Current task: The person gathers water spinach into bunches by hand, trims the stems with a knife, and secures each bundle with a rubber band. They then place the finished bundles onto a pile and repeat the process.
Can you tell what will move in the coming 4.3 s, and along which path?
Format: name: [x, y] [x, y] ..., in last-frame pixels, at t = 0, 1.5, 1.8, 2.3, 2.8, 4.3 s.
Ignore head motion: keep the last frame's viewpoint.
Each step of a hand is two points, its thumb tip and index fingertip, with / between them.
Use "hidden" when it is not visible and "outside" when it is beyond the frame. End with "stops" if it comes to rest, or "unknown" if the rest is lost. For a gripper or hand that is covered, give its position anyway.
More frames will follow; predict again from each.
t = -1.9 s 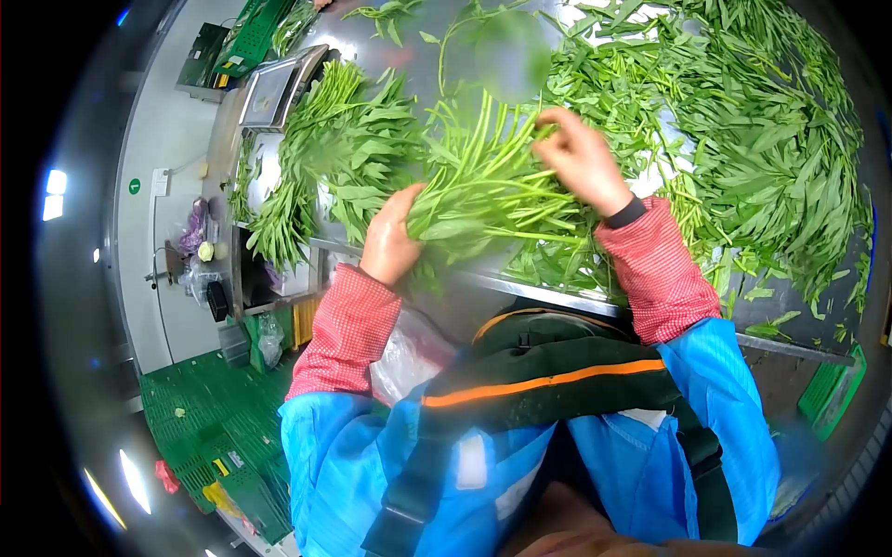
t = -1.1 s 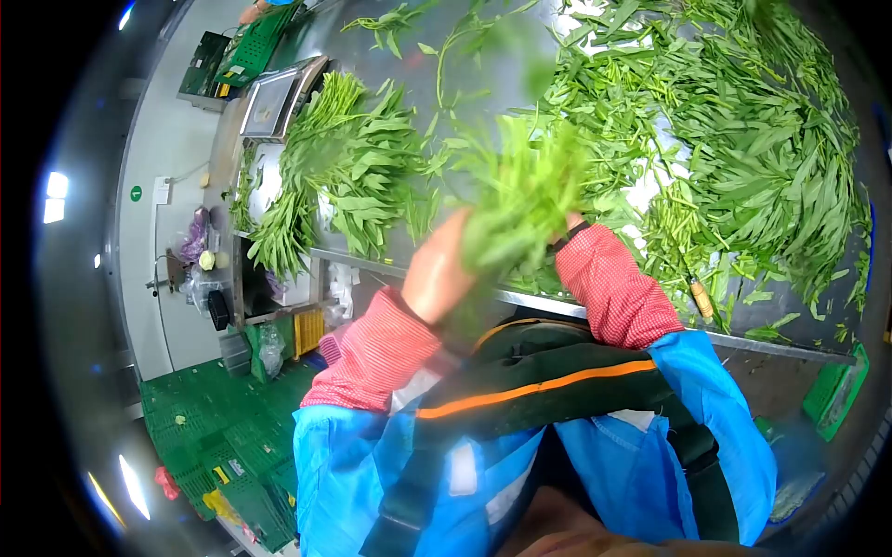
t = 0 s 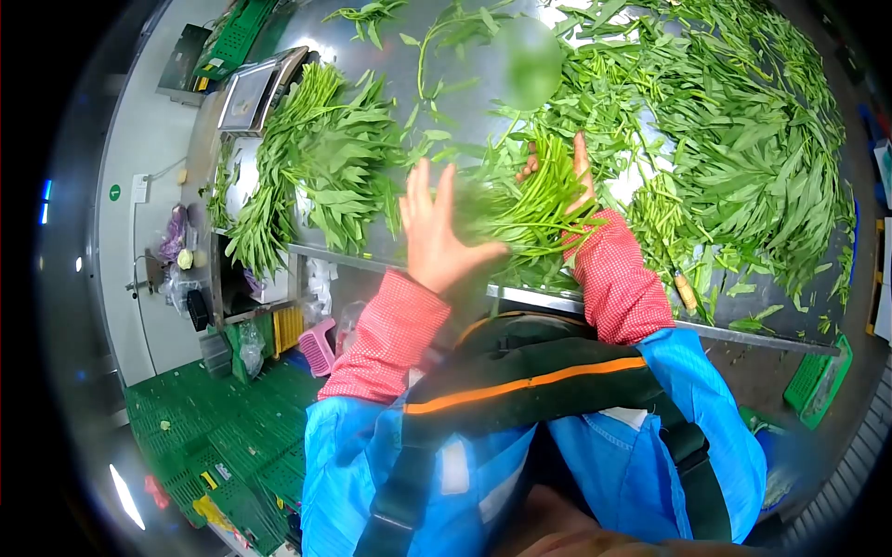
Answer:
bunch of water spinach with slender stems: [532, 202] [489, 163] [485, 184] [502, 209] [508, 198] [493, 199]
left hand: [500, 251]/[458, 169] [432, 191]/[487, 207] [446, 216]/[493, 230] [493, 268]/[511, 244] [497, 257]/[517, 255] [504, 267]/[515, 253]
right hand: [580, 135]/[531, 148] [466, 229]/[446, 224] [473, 297]/[451, 252] [531, 252]/[519, 250] [548, 248]/[534, 247] [532, 269]/[539, 259]

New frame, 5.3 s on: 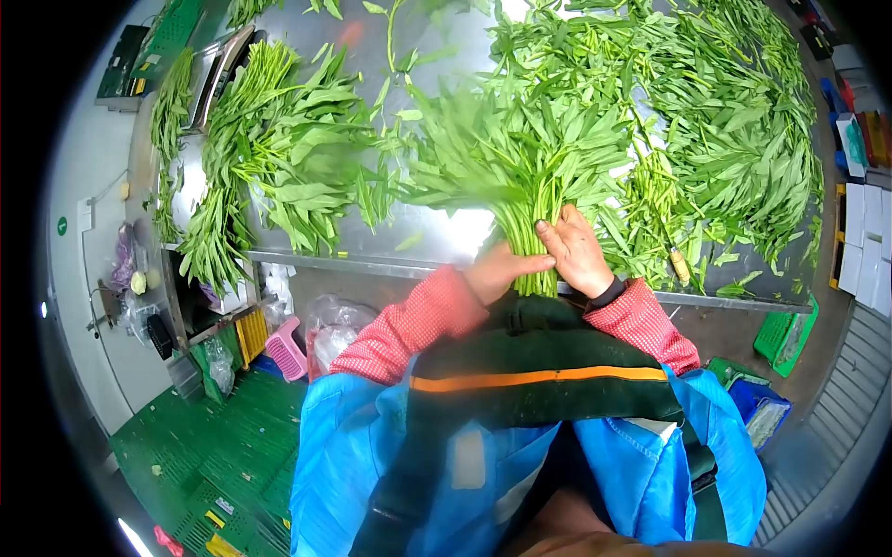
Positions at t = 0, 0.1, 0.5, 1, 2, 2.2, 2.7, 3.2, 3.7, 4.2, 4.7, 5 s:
bunch of water spinach with slender stems: [521, 181] [520, 175] [473, 74] [517, 102] [474, 90] [475, 84] [387, 53] [463, 98] [392, 55] [311, 74] [200, 81] [140, 101]
left hand: [548, 261]/[554, 234] [552, 262]/[557, 237] [513, 164]/[522, 141] [570, 151]/[567, 134] [370, 89]/[378, 65] [364, 84]/[369, 69] [295, 82]/[298, 67] [381, 170]/[413, 157] [332, 148]/[352, 144] [232, 73]/[252, 38] [197, 75]/[183, 49] [153, 93]/[139, 84]
right hand: [538, 232]/[550, 234] [539, 235]/[541, 229] [556, 230]/[546, 224] [577, 201]/[568, 208] [591, 273]/[592, 260] [610, 292]/[605, 271] [565, 239]/[574, 213] [332, 245]/[320, 174] [305, 180]/[257, 112] [302, 35]/outside [219, 67]/[207, 19] [307, 121]/[302, 91]

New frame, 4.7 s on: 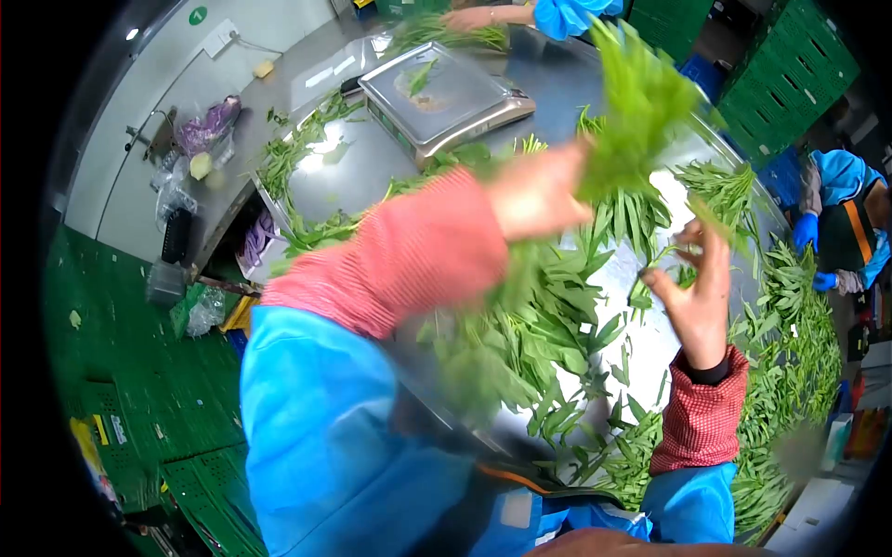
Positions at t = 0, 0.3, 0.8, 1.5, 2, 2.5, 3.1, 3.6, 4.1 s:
bunch of water spinach with slender stems: [571, 209] [416, 46] [421, 87] [436, 122] stops
bunch of water spinach with thick stems: hidden hidden hidden hidden [792, 477] [791, 457] [798, 460] [789, 470] [785, 473]
left hand: [582, 204]/[591, 137] [434, 62]/[432, 28] [467, 95]/[423, 61] [623, 428]/[642, 402] [673, 513]/[680, 497] [684, 512]/[693, 497] [741, 500]/[751, 486] [790, 462]/[781, 469] [789, 463]/[781, 471]
right hand: [639, 275]/[686, 211] [585, 344]/[601, 312] [580, 382]/[590, 354] [645, 465]/[652, 449] [784, 492]/[798, 497] [794, 478]/[798, 480] [792, 485]/[801, 485] [775, 496]/[790, 492] [787, 488]/[788, 493]

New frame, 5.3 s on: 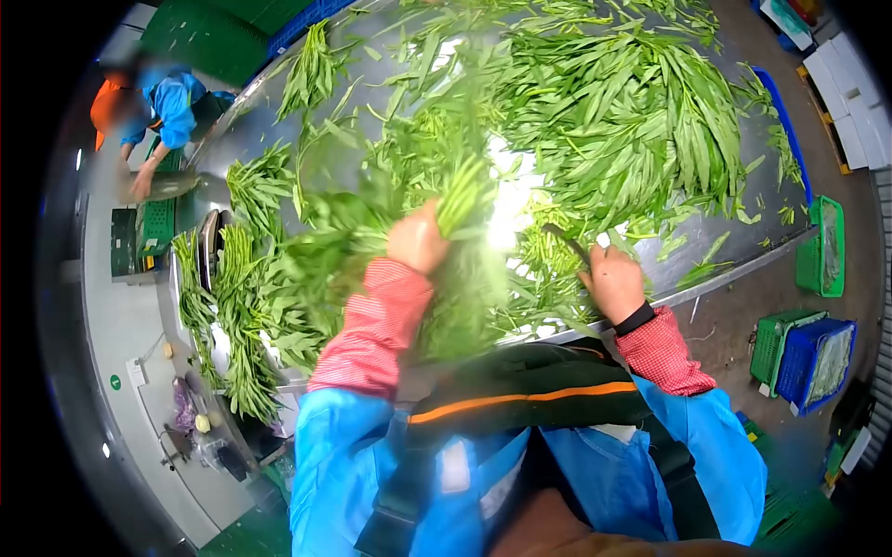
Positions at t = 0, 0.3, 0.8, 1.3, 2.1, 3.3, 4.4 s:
bunch of water spinach with thick stems: [390, 237] [396, 253] [389, 266] [393, 274] [321, 256] [392, 237] [360, 252]
knife with a wooden handle: [583, 255] [587, 256] [475, 230] [515, 275] [579, 235] [559, 267] hidden
left hand: [447, 228]/[435, 204] [445, 248]/[426, 225] [435, 256]/[417, 238] [432, 256]/[421, 240] [307, 233]/[300, 218] [431, 291]/[378, 247] [337, 298]/[305, 268]
right hand: [587, 271]/[600, 257] [592, 273]/[595, 256] [484, 247]/[486, 236] [526, 287]/[525, 284] [585, 251]/[587, 228] [394, 250]/[382, 232] [410, 208]/[421, 164]

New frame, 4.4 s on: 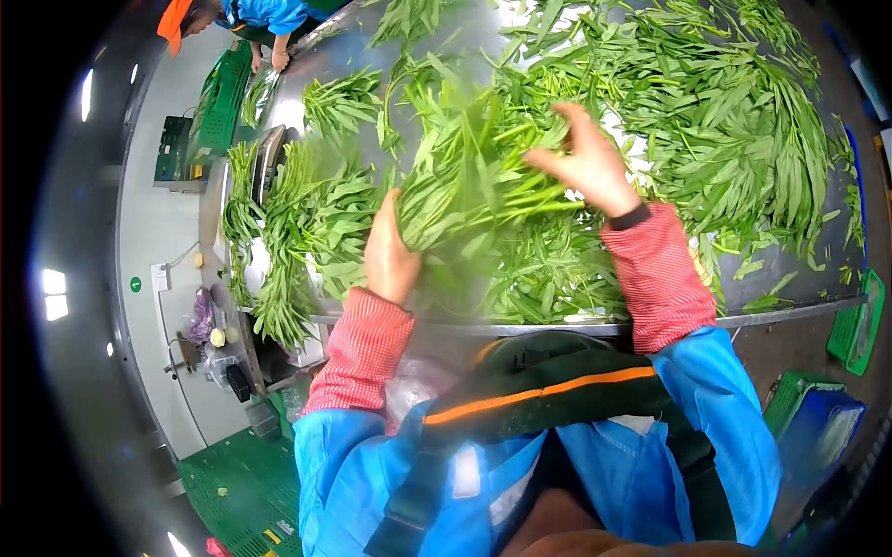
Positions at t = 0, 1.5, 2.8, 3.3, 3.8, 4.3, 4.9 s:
bunch of water spinach with thick stems: [460, 188] [491, 212] [432, 257] [448, 254] [458, 299] [405, 259] [420, 237]
left hand: [422, 231]/[394, 191] [451, 256]/[440, 214] [422, 321]/[426, 278] [442, 319]/[450, 282] [422, 311]/[422, 282] [361, 291]/[364, 260] [380, 257]/[389, 225]
right hand: [538, 153]/[555, 113] [565, 155]/[562, 150] [592, 98]/[576, 99] [541, 197]/[534, 177] [521, 232]/[517, 222] [546, 172]/[547, 169] [483, 187]/[499, 172]

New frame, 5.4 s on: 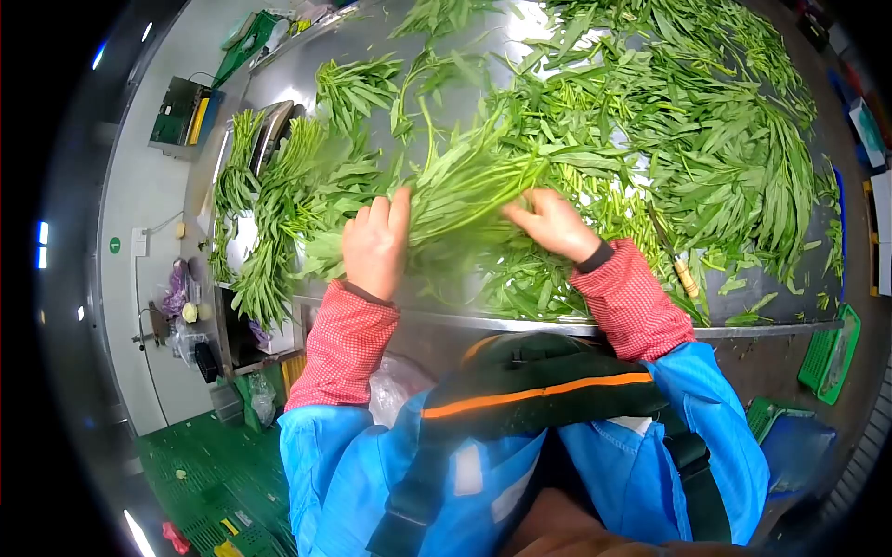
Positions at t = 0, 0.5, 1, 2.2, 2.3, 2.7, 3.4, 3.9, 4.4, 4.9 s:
bunch of water spinach with thick stems: [446, 206] [456, 215] [455, 224] [459, 231] [472, 233] [470, 233] [434, 217] [458, 249] [431, 239] [417, 237]
left hand: [389, 222]/[399, 192] [404, 227]/[418, 195] [399, 236]/[420, 203] [402, 231]/[422, 201] [412, 228]/[434, 199] [401, 237]/[425, 206] [425, 269]/[427, 239] [453, 293]/[457, 263] [423, 303]/[428, 276] [411, 298]/[425, 283]
right hand: [514, 202]/[526, 209] [515, 183]/[530, 166] [555, 163]/[566, 140] [598, 158]/[594, 150] [560, 170]/[556, 151] [569, 151]/[565, 132] [591, 139]/[582, 143] [522, 196]/[515, 177] [579, 180]/[584, 154] [579, 159]/[576, 152]

